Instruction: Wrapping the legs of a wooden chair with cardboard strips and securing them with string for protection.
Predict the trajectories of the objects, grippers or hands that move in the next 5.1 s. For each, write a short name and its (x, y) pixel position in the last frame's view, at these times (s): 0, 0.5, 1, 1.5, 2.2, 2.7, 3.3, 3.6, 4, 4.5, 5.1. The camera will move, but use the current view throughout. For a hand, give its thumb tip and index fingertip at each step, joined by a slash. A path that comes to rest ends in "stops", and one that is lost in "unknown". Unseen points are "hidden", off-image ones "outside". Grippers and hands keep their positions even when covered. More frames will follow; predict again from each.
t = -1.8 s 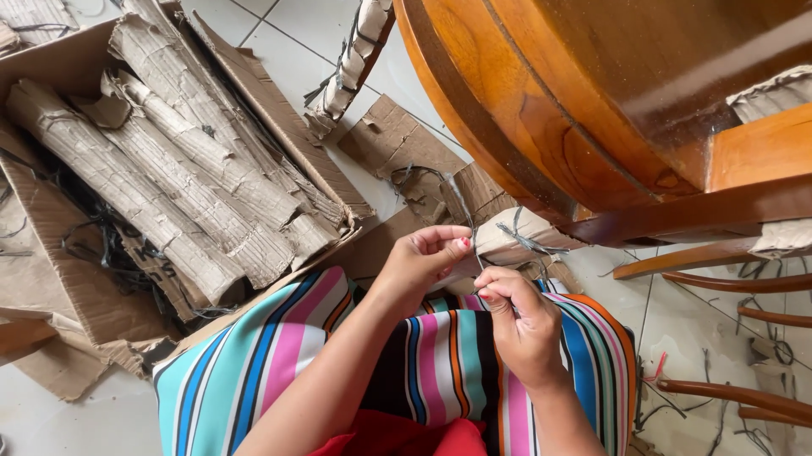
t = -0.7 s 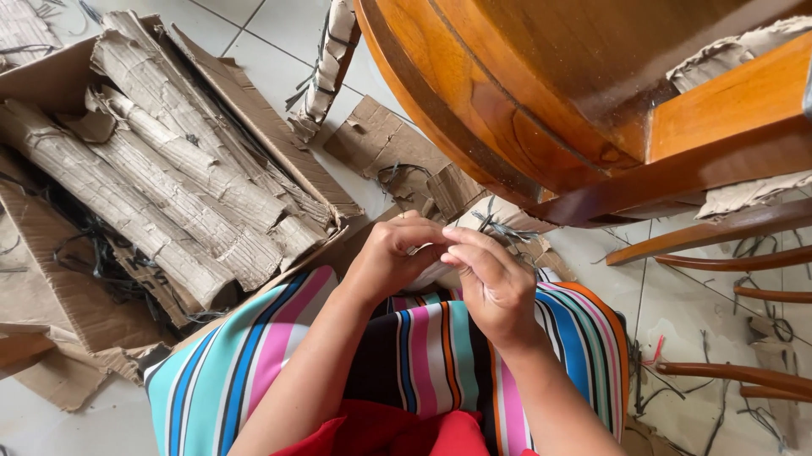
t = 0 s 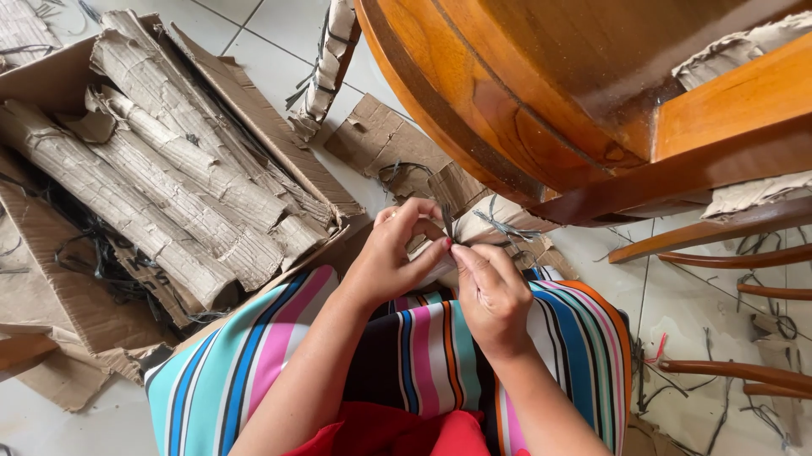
wooden chair: (571, 101) (571, 101) (571, 101) (571, 101) outside (594, 28) stops
long gray string: (450, 237) (453, 238) (452, 240) (462, 223) stops
dark gray string: hidden hidden hidden hidden hidden hidden (395, 290) (392, 279) (427, 309) (437, 287) (418, 238)
left hand: (448, 243)/(440, 221) (442, 252)/(429, 213) (445, 251)/(422, 210) (433, 203)/(427, 177) (423, 101)/(446, 80) (440, 159)/(431, 126) (417, 393)/(415, 395) (427, 401)/(417, 395) (416, 364)/(414, 351) (433, 260)/(428, 248) (427, 242)/(424, 235)
right hand: (450, 249)/(447, 250) (458, 247)/(458, 243) (455, 255)/(453, 255) (550, 259)/(567, 241) (635, 186)/(610, 204) (593, 197)/(568, 208) (437, 284)/(440, 281) (407, 294)/(404, 293) (436, 308)/(442, 310) (433, 310)/(439, 306) (490, 281)/(470, 273)

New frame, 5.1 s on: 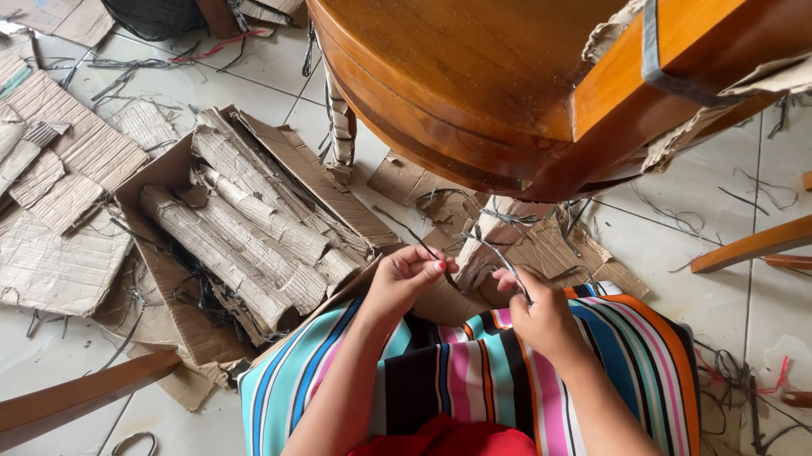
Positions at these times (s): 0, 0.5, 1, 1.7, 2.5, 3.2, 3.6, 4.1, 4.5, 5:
dark gray string: (438, 260) (481, 297) (497, 273) (541, 220) (491, 233) (459, 275) (481, 284) (476, 276) (465, 274) (466, 270)
left hand: (447, 263)/(447, 256) (494, 297)/(488, 288) (438, 254)/(436, 248) (432, 229)/(423, 203) (454, 249)/(457, 236) (454, 275)/(449, 269) (474, 285)/(483, 285) (475, 278)/(475, 272) (464, 262)/(463, 255) (467, 278)/(464, 283)
right hand: (521, 297)/(498, 290) (512, 302)/(490, 289) (561, 290)/(555, 285) (563, 222)/(556, 217) (522, 231)/(531, 247) (507, 270)/(503, 276) (496, 310)/(495, 317) (476, 286)/(476, 279) (469, 282)/(472, 290) (468, 282)/(462, 278)

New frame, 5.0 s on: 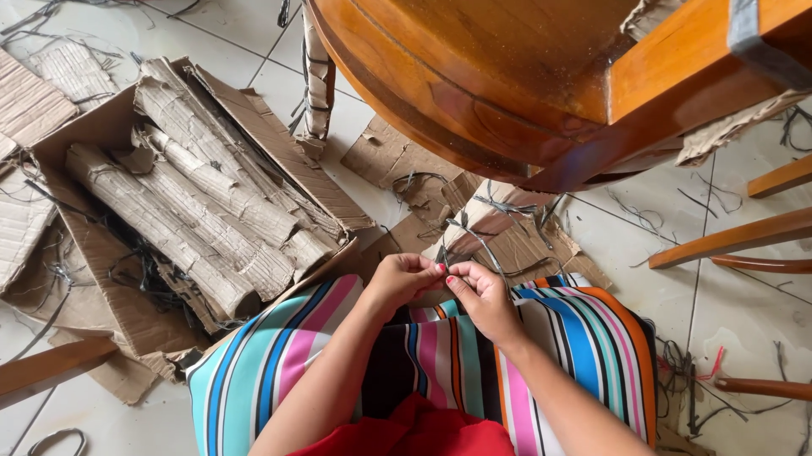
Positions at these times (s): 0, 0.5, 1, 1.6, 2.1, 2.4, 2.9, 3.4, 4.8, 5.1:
left hand: (443, 268)/(440, 273) (403, 206)/(413, 218) (444, 246)/(441, 259) (448, 262)/(449, 257) (446, 261)/(448, 257) (446, 262)/(446, 257) (437, 261)/(441, 255) (432, 264)/(440, 253) (435, 254)/(433, 252) (435, 243)/(430, 240)
right hand: (446, 273)/(440, 268) (472, 263)/(479, 272) (463, 278)/(466, 287) (434, 294)/(433, 296) (450, 268)/(444, 263) (451, 254)/(447, 253) (443, 257)/(442, 252) (445, 257)/(443, 253) (453, 265)/(453, 263) (472, 260)/(477, 263)

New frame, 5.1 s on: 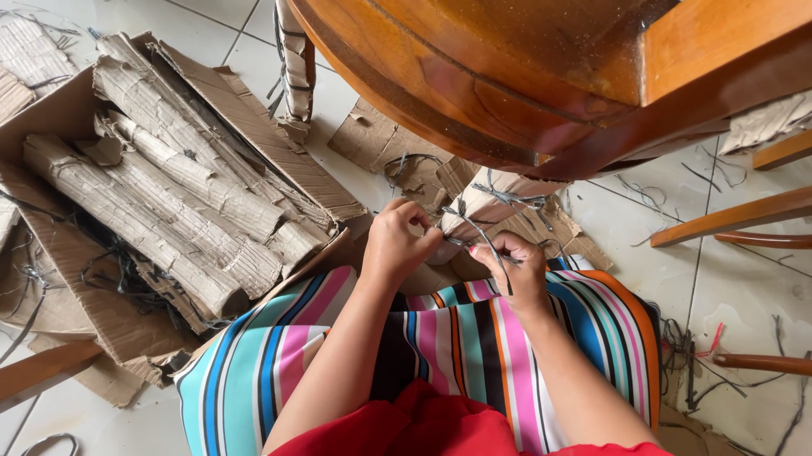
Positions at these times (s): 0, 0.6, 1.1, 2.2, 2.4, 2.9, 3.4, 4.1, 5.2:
dark gray string: hidden hidden hidden hidden (539, 249) (502, 225) (470, 285) (410, 239) (457, 267)
left hand: (433, 234)/(427, 230) (406, 314)/(390, 274) (416, 285)/(427, 260) (438, 373)/(454, 368) (449, 380)/(454, 392) (457, 387)/(461, 398) (480, 300)/(469, 276) (377, 237)/(359, 208) (396, 283)/(397, 279)
right hand: (472, 250)/(477, 252) (477, 268)/(477, 262) (471, 268)/(473, 264) (508, 256)/(498, 256) (501, 265)/(493, 259) (486, 233)/(486, 242) (459, 303)/(465, 300) (469, 276)/(472, 273) (530, 260)/(529, 259)

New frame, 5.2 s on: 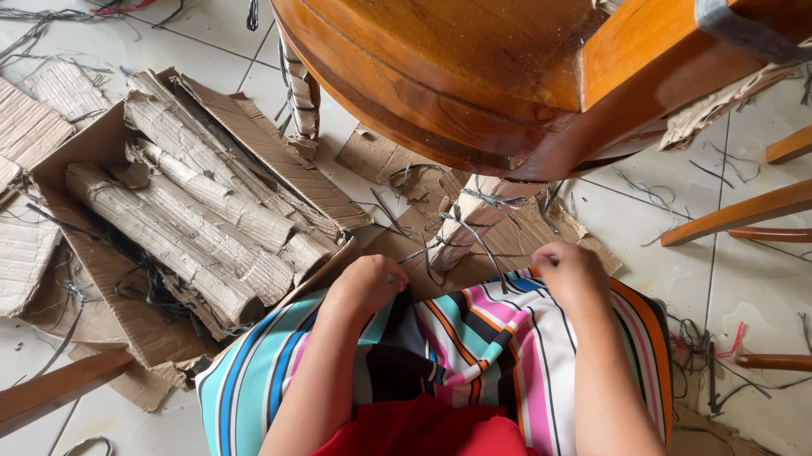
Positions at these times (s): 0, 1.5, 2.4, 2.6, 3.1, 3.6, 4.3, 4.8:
dark gray string: (463, 269) (437, 268) (453, 273) (453, 268) (448, 263) (446, 266) (459, 268) (466, 252)
left hand: (404, 286)/(405, 282) (426, 247)/(426, 248) (452, 267)/(448, 267) (453, 265)/(449, 266) (444, 267)/(442, 273) (439, 266)/(440, 280) (444, 280)/(446, 278) (464, 279)/(465, 278)
right hand: (534, 259)/(534, 258) (483, 243)/(483, 250) (444, 279)/(446, 304) (453, 270)/(452, 277) (454, 263)/(456, 263) (452, 268)/(451, 265) (470, 259)/(470, 263) (481, 251)/(477, 253)

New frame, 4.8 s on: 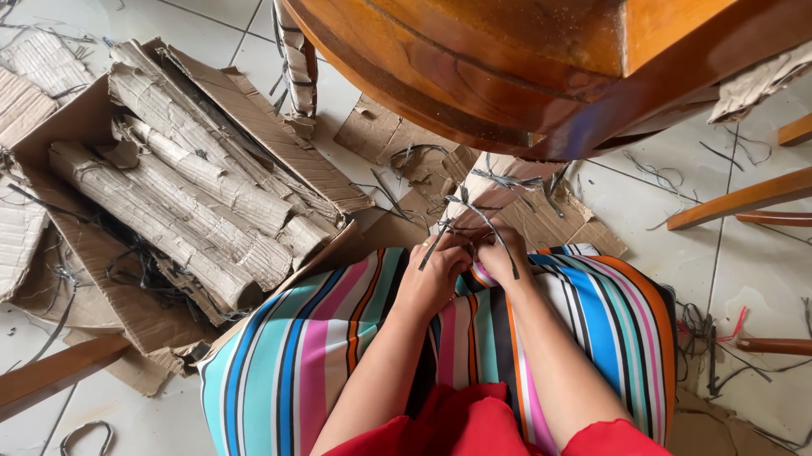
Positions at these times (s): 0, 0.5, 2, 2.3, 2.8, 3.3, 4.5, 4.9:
left hand: (465, 265)/(466, 265) (459, 249)/(466, 245) (464, 246)/(456, 247) (466, 244)/(458, 245) (462, 248)/(456, 245) (449, 253)/(454, 244) (468, 250)/(451, 244) (465, 258)/(464, 248)
right hand: (482, 236)/(478, 238) (478, 253)/(472, 248) (471, 254)/(468, 249) (474, 246)/(474, 243) (466, 243)/(469, 240) (467, 247)/(466, 245) (474, 243)/(469, 248) (472, 247)/(468, 253)

